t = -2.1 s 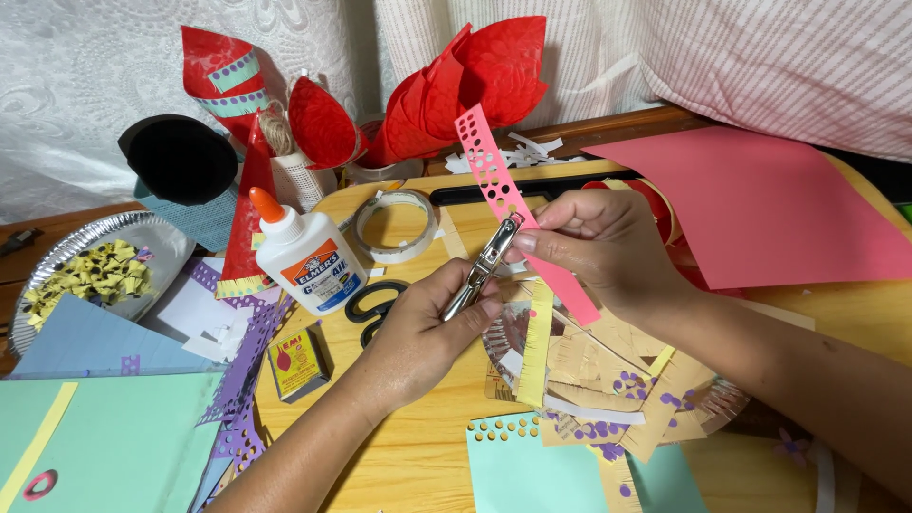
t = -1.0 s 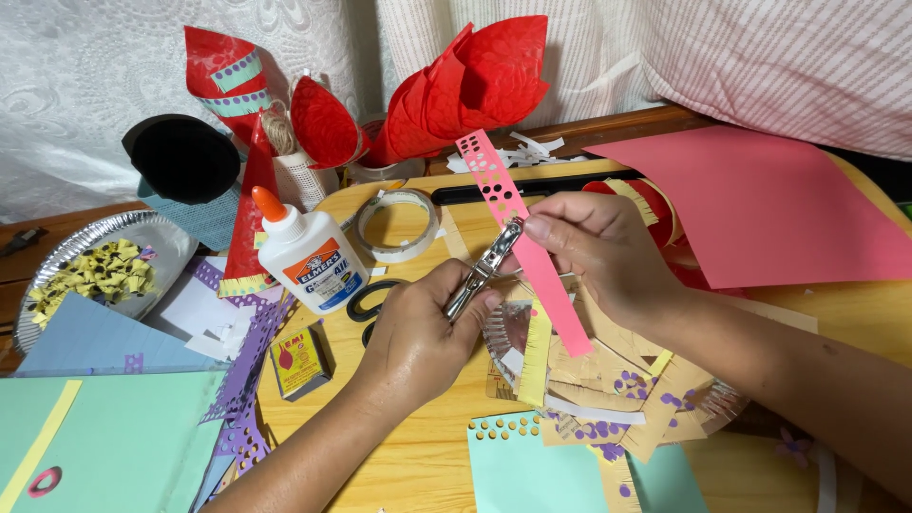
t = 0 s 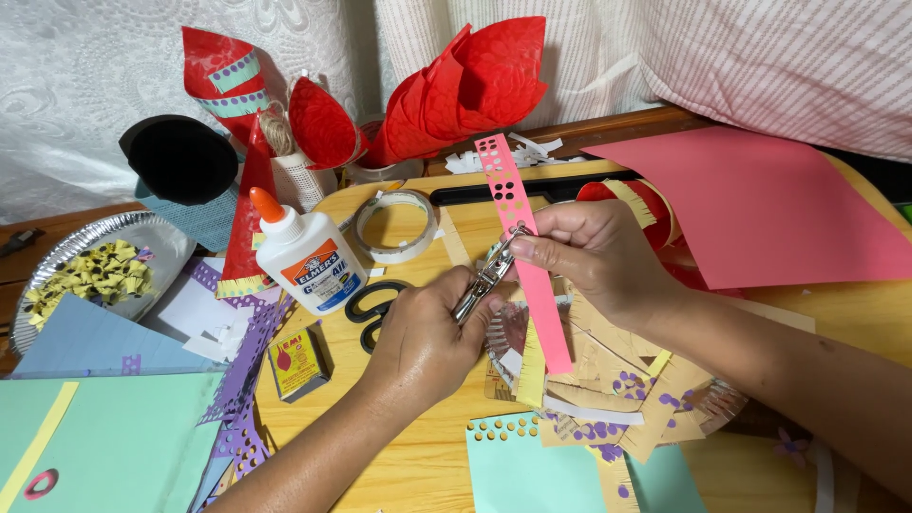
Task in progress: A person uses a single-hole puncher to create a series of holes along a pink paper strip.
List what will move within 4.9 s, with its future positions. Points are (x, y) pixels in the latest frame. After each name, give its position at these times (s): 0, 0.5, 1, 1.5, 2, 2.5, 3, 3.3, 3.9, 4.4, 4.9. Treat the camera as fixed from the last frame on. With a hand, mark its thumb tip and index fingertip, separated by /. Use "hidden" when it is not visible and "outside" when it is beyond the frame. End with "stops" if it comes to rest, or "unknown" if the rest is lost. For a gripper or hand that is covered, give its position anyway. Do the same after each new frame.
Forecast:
pink paper strip: (527, 249) (526, 250) (521, 251) (516, 227) (515, 215) (520, 212) (521, 226) (519, 228) (523, 233) stops
left hand: (494, 297)/(478, 314) (494, 296)/(479, 315) (498, 294)/(482, 313) (500, 287)/(489, 295) (487, 293)/(471, 285) (475, 292)/(458, 279) (485, 297)/(472, 303) (485, 298)/(471, 306) (489, 293)/(473, 305) (482, 296)/(464, 299) (480, 298)/(467, 297)
right hand: (516, 244)/(510, 250) (518, 245)/(513, 253) (509, 240)/(506, 247) (502, 251)/(506, 245) (519, 247)/(527, 238) (525, 252)/(536, 238) (504, 257)/(519, 245) (500, 259)/(517, 247) (500, 254)/(518, 244) (501, 253)/(504, 253) (515, 251)/(523, 259)

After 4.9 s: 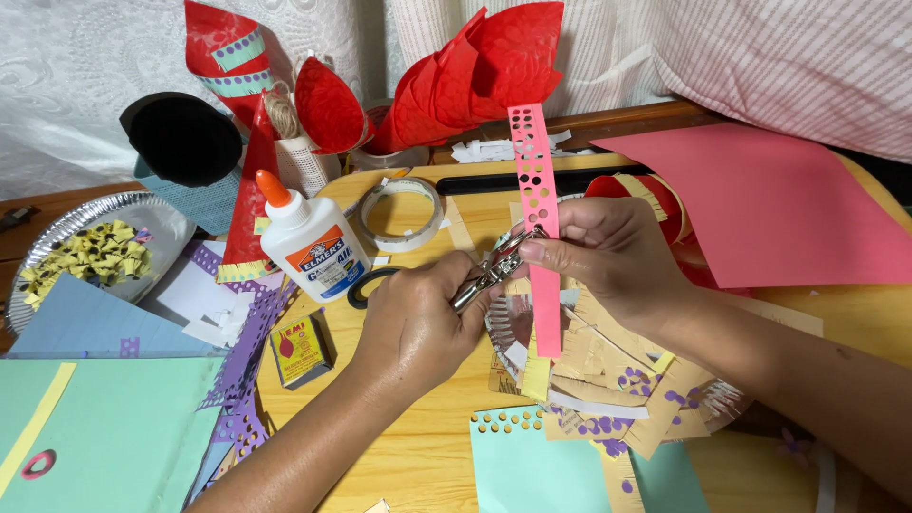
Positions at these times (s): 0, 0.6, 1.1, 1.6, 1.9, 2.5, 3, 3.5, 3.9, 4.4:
metal single-hole puncher: (496, 265) (498, 267) (498, 270) (493, 266) (487, 261) (490, 261) (484, 253) stops
pink paper strip: (540, 228) (541, 225) (540, 228) (534, 237) (524, 225) (508, 213) (516, 225) stops
left hand: (489, 291)/(476, 290) (491, 293)/(476, 295) (491, 292)/(474, 299) (500, 288)/(480, 305) (497, 287)/(477, 306) (500, 287)/(483, 289) (501, 281)/(498, 291) (510, 282)/(509, 295) (500, 278)/(502, 291) (512, 281)/(513, 294)
right hand: (528, 245)/(535, 253) (525, 245)/(527, 257) (521, 246)/(526, 256) (508, 248)/(507, 250) (514, 253)/(516, 239) (523, 255)/(532, 186) (513, 259)/(518, 198) stops

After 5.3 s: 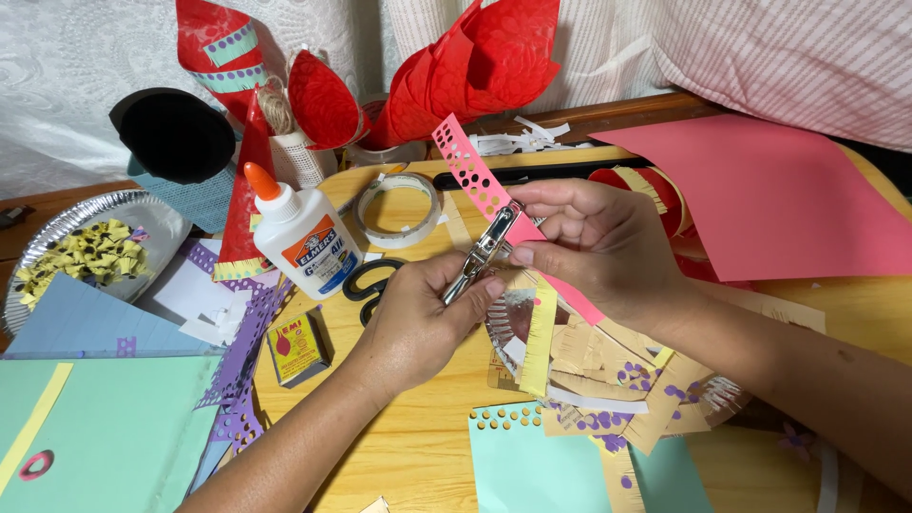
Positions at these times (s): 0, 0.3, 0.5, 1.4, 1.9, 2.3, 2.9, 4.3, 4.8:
metal single-hole puncher: (483, 251) (484, 251) (484, 251) (483, 253) (487, 270) (491, 269) (492, 267) (479, 252) (479, 251)
pink paper strip: (514, 222) (515, 223) (514, 222) (515, 227) (520, 238) (531, 246) (532, 246) (515, 228) (523, 213)
left hand: (506, 274)/(497, 292) (504, 274)/(495, 294) (505, 277)/(494, 293) (499, 282)/(483, 295) (495, 286)/(479, 297) (500, 284)/(488, 291) (499, 284)/(482, 299) (499, 281)/(485, 300) (500, 278)/(496, 291)
right hand: (510, 257)/(511, 191) (510, 256)/(509, 190) (511, 257)/(509, 191) (512, 256)/(506, 195) (515, 238)/(508, 249) (515, 237)/(511, 251) (514, 238)/(508, 251) (513, 249)/(522, 249) (520, 240)/(538, 243)

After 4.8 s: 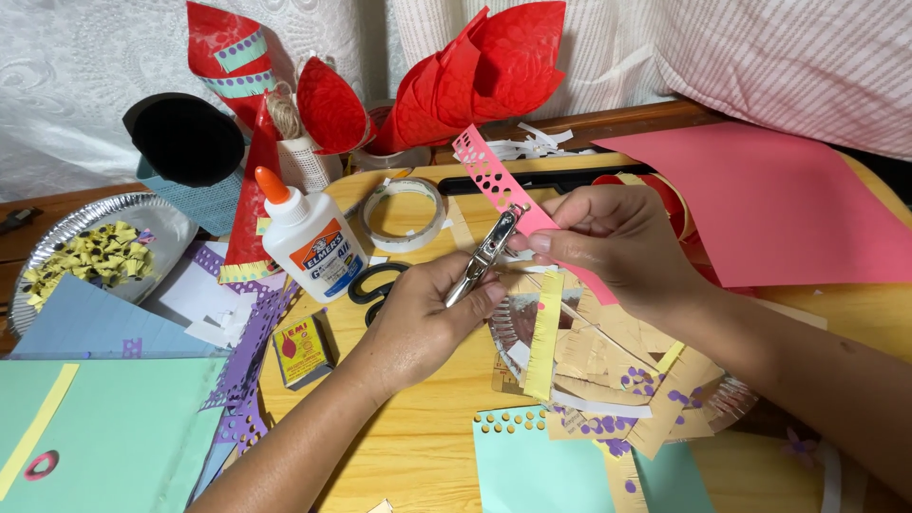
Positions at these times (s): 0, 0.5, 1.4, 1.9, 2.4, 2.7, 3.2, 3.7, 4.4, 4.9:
metal single-hole puncher: (484, 255) (488, 258) (493, 258) (495, 262) (499, 276) (499, 275) (500, 275) (498, 275) (490, 267) (489, 264)
pink paper strip: (529, 218) (529, 220) (528, 221) (536, 237) (523, 225) (520, 220) (519, 218) (516, 216) (525, 228) (527, 212)
right hand: (525, 245)/(543, 248) (522, 248)/(539, 251) (520, 250)/(537, 252) (516, 250)/(520, 224) (521, 255)/(520, 235) (527, 257)/(526, 239) (523, 257)/(523, 240) (522, 257)/(522, 239) (524, 257)/(531, 256) (528, 248)/(540, 246)

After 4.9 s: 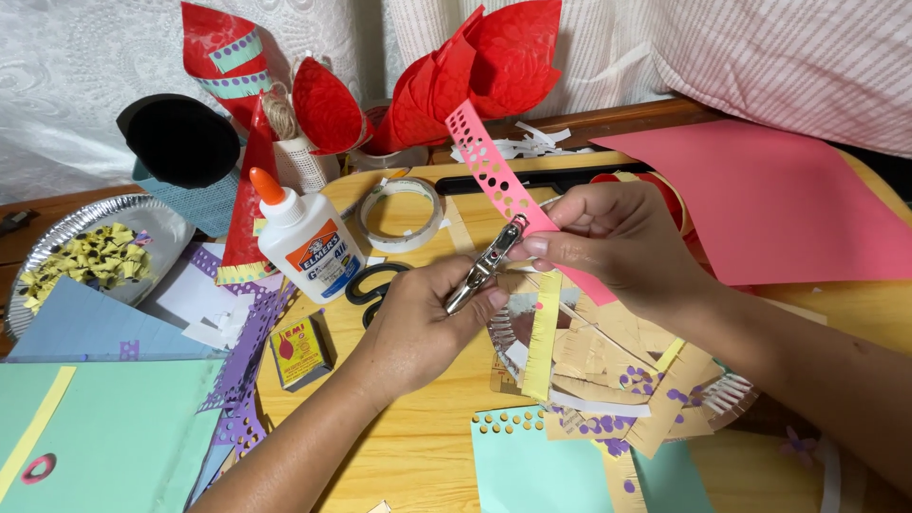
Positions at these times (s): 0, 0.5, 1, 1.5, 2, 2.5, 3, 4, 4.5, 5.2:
metal single-hole puncher: (486, 265) (488, 268) (490, 266) (495, 269) (494, 285) (496, 286) (496, 285) (491, 268) stops
pink paper strip: (523, 212) (527, 216) (529, 216) (543, 237) (552, 268) (555, 265) (555, 264) (528, 234) (523, 236) (518, 234)
left hand: (500, 294)/(488, 307) (508, 293)/(497, 312) (511, 291)/(506, 304) (510, 297)/(519, 290) (516, 304)/(522, 308) (510, 308)/(524, 292) (514, 305)/(528, 297) (509, 310)/(527, 294) (505, 303)/(524, 283) (506, 305)/(522, 284)
right hand: (525, 249)/(536, 247) (523, 252)/(537, 251) (524, 249)/(535, 249) (561, 202)/(528, 178) (516, 250)/(513, 180) (515, 252)/(518, 181) (516, 251)/(511, 186) (529, 258)/(507, 215) (526, 266)/(503, 220) (533, 262)/(507, 190)

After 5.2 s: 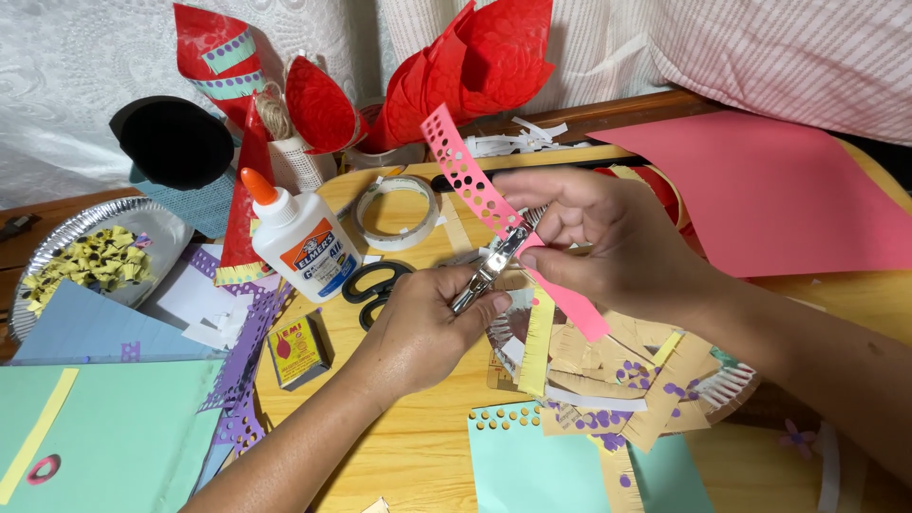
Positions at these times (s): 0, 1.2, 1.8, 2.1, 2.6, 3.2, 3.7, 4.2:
metal single-hole puncher: (492, 265) (493, 280) (494, 280) (494, 280) (494, 280) (498, 273) (476, 254) (475, 254)
pink paper strip: (513, 228) (542, 257) (541, 258) (541, 258) (539, 257) (539, 248) (531, 237) (532, 236)
left hand: (502, 300)/(519, 279) (509, 296)/(513, 292) (511, 290)/(500, 307) (512, 289)/(493, 316) (512, 293)/(500, 314) (511, 301)/(524, 306) (494, 291)/(504, 291) (493, 289)/(481, 315)
right hand: (528, 256)/(500, 183) (510, 243)/(514, 267) (513, 246)/(513, 265) (516, 245)/(516, 264) (511, 245)/(510, 264) (536, 264)/(490, 202) (543, 256)/(497, 177) (541, 256)/(498, 191)

